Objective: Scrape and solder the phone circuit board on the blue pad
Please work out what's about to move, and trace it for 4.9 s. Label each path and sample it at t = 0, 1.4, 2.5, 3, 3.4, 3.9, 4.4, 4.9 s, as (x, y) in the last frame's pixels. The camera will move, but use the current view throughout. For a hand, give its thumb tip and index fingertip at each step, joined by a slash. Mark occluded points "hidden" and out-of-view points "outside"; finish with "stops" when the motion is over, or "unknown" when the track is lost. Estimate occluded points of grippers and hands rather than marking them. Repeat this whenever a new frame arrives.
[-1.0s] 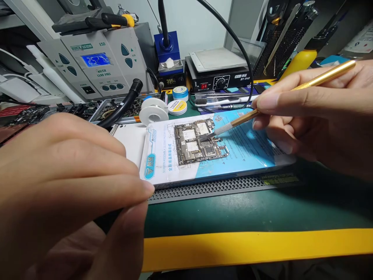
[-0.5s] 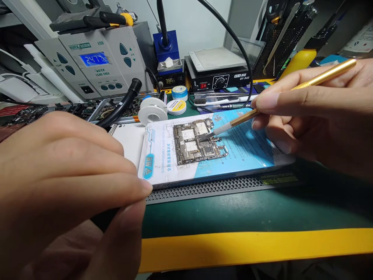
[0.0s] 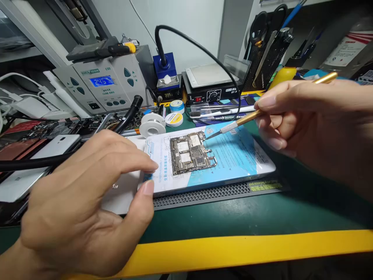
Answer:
gold-handled scalpel: (252, 117) (242, 124) (242, 126) outside hidden (115, 121) (116, 110) (118, 97)
left hand: (148, 183)/(154, 170) (151, 174)/(162, 159) (147, 175)/(158, 159) unknown
right hand: (260, 102)/(270, 114) (246, 115)/(251, 125) (243, 119)/(247, 128) (335, 26)/(302, 59) unknown

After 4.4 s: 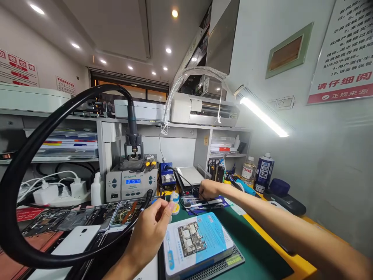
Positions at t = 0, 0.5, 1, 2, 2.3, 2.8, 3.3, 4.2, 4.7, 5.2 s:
gold-handled scalpel: (166, 212) (171, 207) (176, 202) (181, 211) stops
metal tweezers: hidden hidden (223, 186) (220, 236) (218, 235) (218, 236) (219, 238) (220, 255) (226, 257) (217, 256)
phone circuit board: (191, 238) (191, 238) (191, 238) (191, 238) (191, 238) (191, 238) (192, 240) (190, 247) (189, 251) (188, 252)
left hand: (175, 204)/(171, 217) (174, 204)/(171, 216) (179, 208)/(175, 220) (183, 219)/(180, 229) (183, 219)/(180, 229) (183, 219)/(180, 229) (183, 217)/(180, 229) (181, 216)/(178, 227) (183, 221)/(180, 232) (183, 219)/(180, 230)
right hand: (197, 199)/(197, 197) (201, 199)/(200, 193) (226, 197)/(225, 198) (224, 231)/(237, 247) (221, 230)/(236, 244) (220, 232)/(236, 244) (223, 232)/(239, 247) (225, 248)/(243, 273) (228, 249)/(244, 278) (221, 250)/(234, 279)

